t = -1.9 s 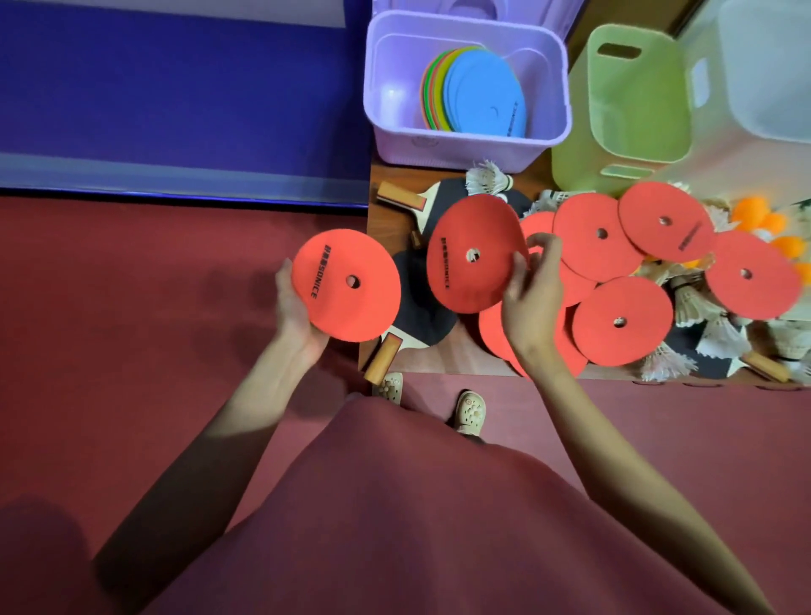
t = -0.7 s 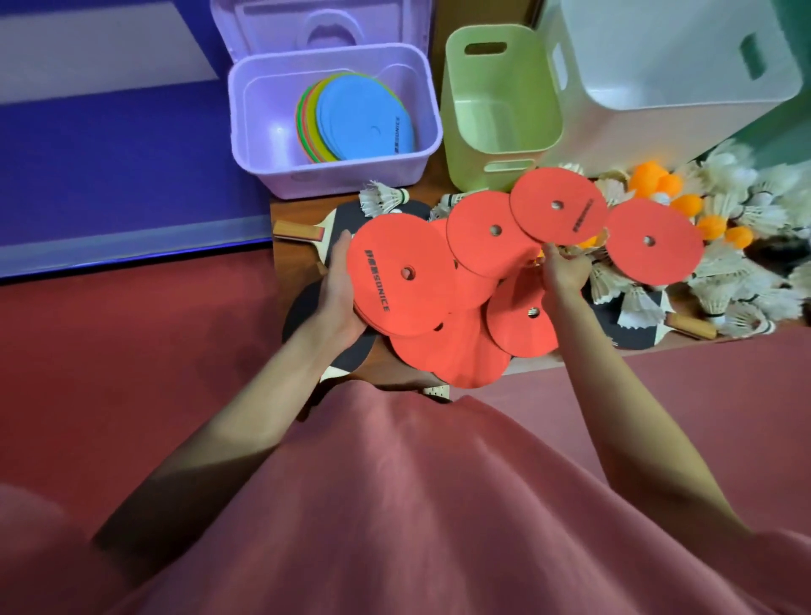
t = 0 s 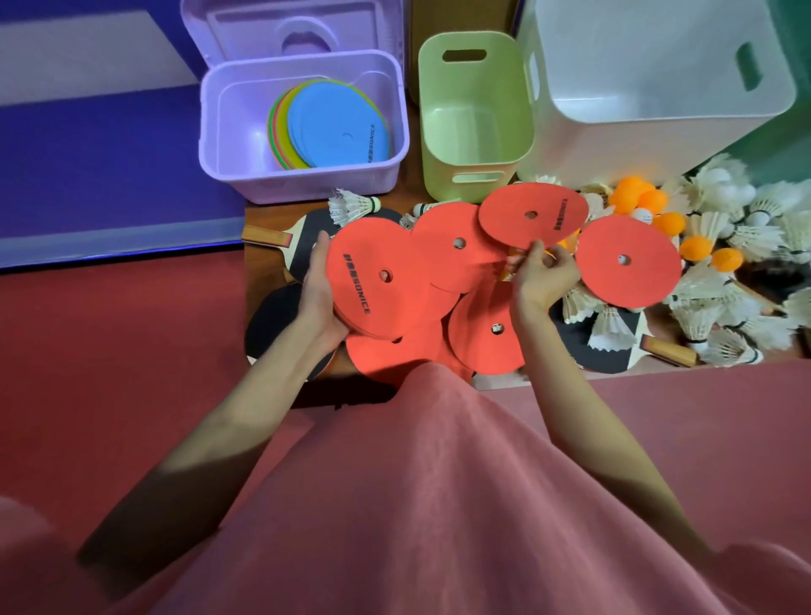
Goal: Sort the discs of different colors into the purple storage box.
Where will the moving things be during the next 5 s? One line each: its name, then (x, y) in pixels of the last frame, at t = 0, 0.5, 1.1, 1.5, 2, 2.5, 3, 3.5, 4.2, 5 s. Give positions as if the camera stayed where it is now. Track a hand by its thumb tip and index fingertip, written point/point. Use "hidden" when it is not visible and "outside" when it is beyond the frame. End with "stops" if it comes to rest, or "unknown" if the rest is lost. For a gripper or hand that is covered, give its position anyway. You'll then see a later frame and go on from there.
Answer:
red disc: (380, 275) (398, 271) hidden hidden hidden hidden hidden hidden hidden hidden
red disc: (532, 216) (410, 248) (388, 274) (376, 262) (337, 247) hidden hidden hidden hidden hidden
red disc: (457, 245) (457, 245) (457, 245) (456, 243) (433, 189) (327, 232) (320, 123) (332, 125) (350, 134) (350, 134)
red disc: (431, 292) (431, 292) (431, 292) (431, 292) (431, 292) (431, 292) (431, 292) (431, 292) (431, 292) (422, 264)
left hand: (327, 231)/(360, 245) (348, 234)/(370, 240) (329, 258)/(356, 251) (317, 242)/(354, 237) (273, 220)/(319, 216) (267, 207)/(305, 199) (246, 86)/(286, 94) (289, 112)/(287, 108) (346, 226)/(352, 211) (385, 244)/(379, 225)
right hand: (539, 245)/(534, 251) (473, 260)/(481, 275) (453, 256)/(454, 254) (472, 242)/(508, 234) (494, 181)/(489, 178) (370, 214)/(372, 211) (357, 101)/(363, 112) (365, 120)/(377, 115) (438, 228)/(440, 210) (478, 277)/(475, 276)

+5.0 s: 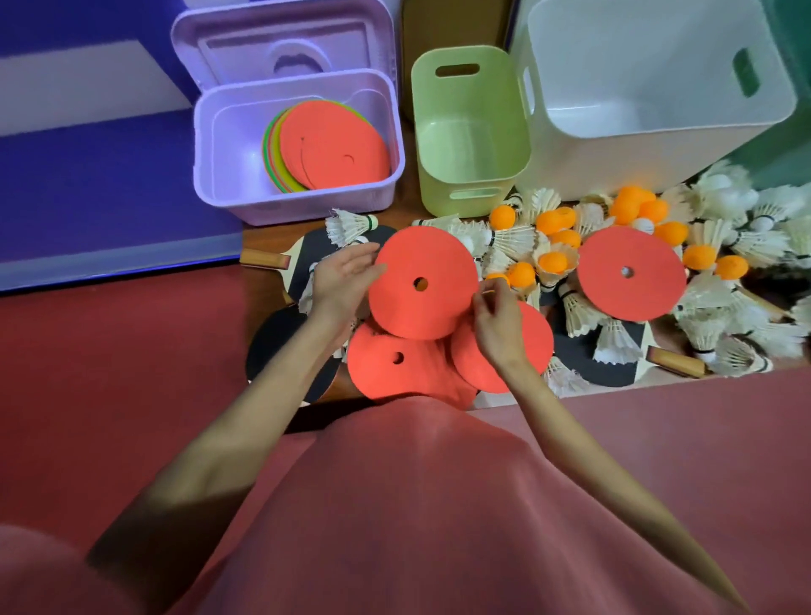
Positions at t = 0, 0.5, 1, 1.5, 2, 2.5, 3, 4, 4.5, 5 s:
red disc: (422, 284) (414, 312) (404, 311) (421, 306) (432, 301) (442, 296) (453, 291) hidden hidden hidden
red disc: (502, 345) (499, 346) (498, 346) (493, 275) (476, 297) (477, 293) hidden hidden hidden hidden
red disc: (630, 273) (630, 273) (630, 273) (630, 273) (630, 273) (628, 271) (529, 246) (328, 358) (300, 364) (294, 354)
left hand: (384, 268)/(377, 248) (396, 323)/(398, 310) (374, 297)/(384, 293) (378, 276)/(405, 278) (423, 265)/(466, 271) (437, 256)/(468, 264) (413, 254)/(450, 256) (261, 345)/(294, 341) (228, 354)/(268, 346) (220, 343)/(269, 334)
right hand: (479, 296)/(476, 296) (529, 330)/(542, 308) (548, 332)/(546, 330) (557, 293)/(561, 288) (547, 312)/(544, 322) (657, 305)/(666, 311) (586, 275)/(595, 274) (408, 360)/(437, 346) (393, 371)/(444, 360) (451, 336)/(449, 333)

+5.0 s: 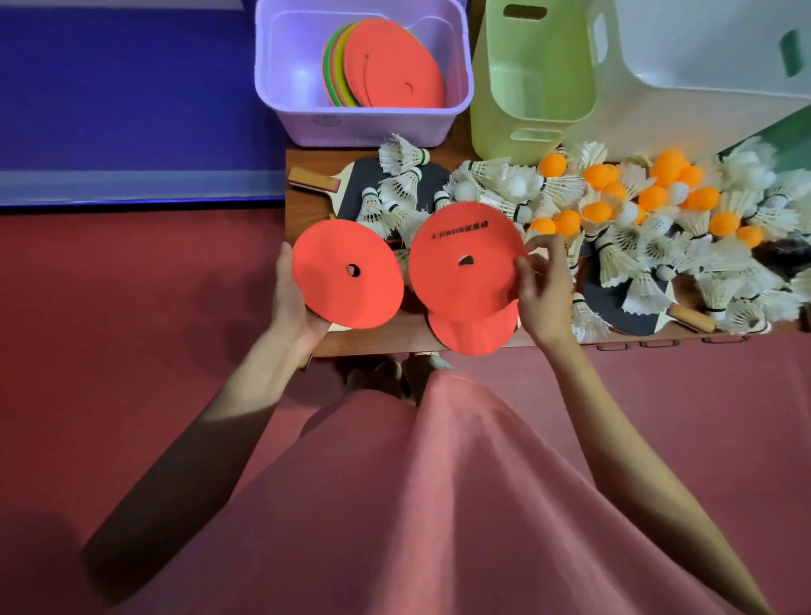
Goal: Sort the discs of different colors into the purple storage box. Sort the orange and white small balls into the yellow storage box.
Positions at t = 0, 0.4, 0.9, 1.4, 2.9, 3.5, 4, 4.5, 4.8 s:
red disc: (466, 261) (386, 277) (392, 288) (389, 285) hidden hidden hidden hidden hidden
red disc: (473, 317) (473, 317) (473, 309) (489, 302) (402, 53) (389, 71) (407, 76) stops
orange ball: (483, 230) (483, 230) (483, 230) (483, 230) (483, 230) (483, 230) (483, 230) (483, 230) (465, 259)
orange ball: (566, 223) (566, 223) (566, 223) (566, 223) (566, 223) (566, 223) (566, 223) (566, 223) (573, 184)
left hand: (289, 245)/(331, 246) (323, 248)/(362, 248) (337, 257)/(372, 260) (338, 253)/(371, 254) (372, 14)/(372, 33) (358, 62)/(351, 51) (432, 175)/(436, 167) (482, 218)/(482, 198) (475, 224)/(478, 208)
right hand: (523, 257)/(525, 252) (440, 276)/(448, 273) (493, 337)/(513, 347) (527, 317)/(527, 314) (454, 42)/(459, 47) (426, 63)/(423, 46) (513, 161)/(508, 140) (542, 231)/(543, 235) (544, 231)/(544, 227)

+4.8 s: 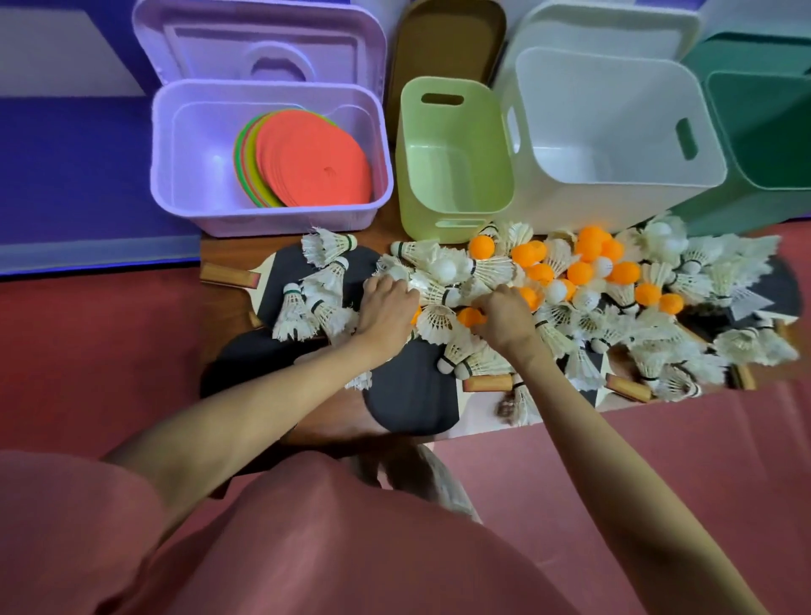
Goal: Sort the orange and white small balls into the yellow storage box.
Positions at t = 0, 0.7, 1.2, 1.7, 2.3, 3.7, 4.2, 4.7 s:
orange ball: (414, 314) (431, 188) (436, 219) stops
orange ball: (504, 280) (524, 178) (526, 156) stops
orange ball: (523, 255) (523, 255) (523, 255) (523, 255) (523, 255) (523, 255) (523, 254) (546, 249)
orange ball: (526, 298) (526, 298) (526, 298) (523, 291) (528, 267) (538, 274) stops
left hand: (407, 315)/(408, 298) (450, 198)/(436, 179) (478, 224)/(473, 217) (451, 279)/(444, 264) (459, 270)/(441, 252) (489, 248)/(481, 240) (493, 248)/(476, 247) (497, 242)/(481, 248)
right hand: (477, 319)/(477, 313) (515, 185)/(521, 169) (531, 233)/(526, 224) (523, 294)/(532, 285) (525, 268)/(539, 260) (553, 263)/(549, 237) (525, 254)/(527, 248) (543, 251)/(549, 241)

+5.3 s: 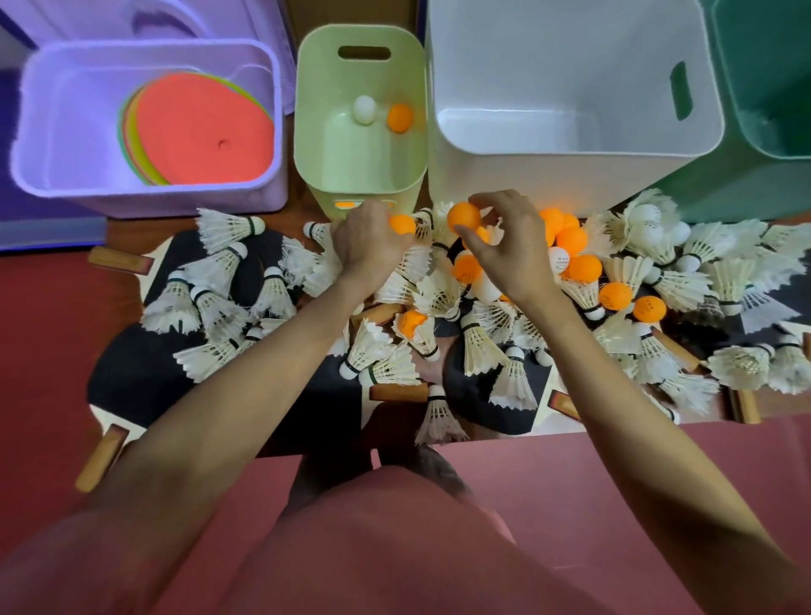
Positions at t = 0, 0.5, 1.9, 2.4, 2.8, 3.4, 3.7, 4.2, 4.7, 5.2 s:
orange ball: (400, 224) (346, 159) (335, 160) stops
orange ball: (464, 218) (401, 140) (395, 114) stops
orange ball: (412, 323) (412, 323) (413, 319) (338, 149) (379, 178) stops
orange ball: (468, 268) (468, 268) (469, 258) (396, 141) stops
white ball: hidden hidden hidden (470, 261) (470, 261) (470, 261) (470, 256) (424, 195) (370, 143) (370, 143)
white ball: (487, 288) (487, 288) (487, 288) (487, 288) (487, 288) (487, 288) (482, 279) (474, 230) (381, 171) (381, 171)
left hand: (410, 232)/(392, 233) (355, 157)/(323, 141) (420, 330)/(411, 296) (350, 159)/(327, 134) (403, 192)/(403, 188) (471, 259)/(459, 252) (475, 255)/(464, 245) (429, 209)/(415, 185) (330, 144)/(326, 126) (463, 240)/(471, 229)
right hand: (457, 225)/(468, 205) (396, 151)/(406, 121) (465, 269)/(464, 240) (402, 156)/(397, 119) (505, 205)/(491, 194) (484, 298)/(477, 273) (488, 291)/(485, 266) (476, 238)/(483, 216) (394, 177)/(402, 150) (566, 271)/(576, 245)

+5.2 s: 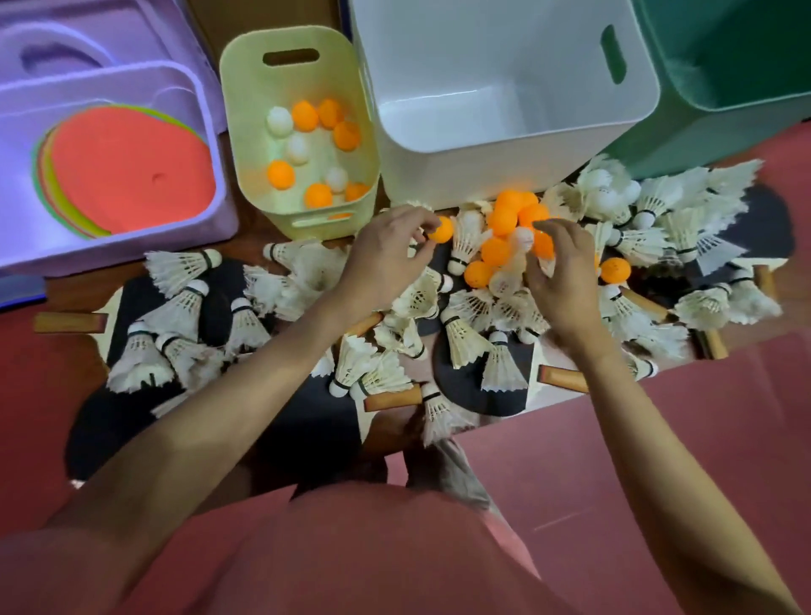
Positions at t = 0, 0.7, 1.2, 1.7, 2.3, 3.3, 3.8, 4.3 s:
white ball: (504, 283) (496, 283) (336, 198) (337, 165) (337, 165) hidden hidden hidden
orange ball: (544, 245) (550, 243) (454, 223) (352, 137) hidden hidden hidden hidden
orange ball: (582, 264) (582, 264) (582, 264) (582, 264) (587, 260) (471, 242) (365, 184) hidden
orange ball: (495, 251) (495, 251) (495, 251) (495, 251) (495, 251) (371, 197) (291, 180) (291, 180)
left hand: (428, 240)/(434, 227) (515, 284)/(509, 261) (372, 209)/(344, 188) (285, 179)/(265, 165) (491, 252)/(481, 230) (387, 216)/(367, 191) (283, 192)/(259, 161) (474, 253)/(471, 229)
right hand: (532, 251)/(538, 224) (544, 256)/(546, 225) (455, 235)/(448, 207) (364, 177)/(353, 142) (573, 252)/(576, 224) (479, 252)/(473, 227) (360, 177)/(348, 150) (513, 238)/(509, 216)

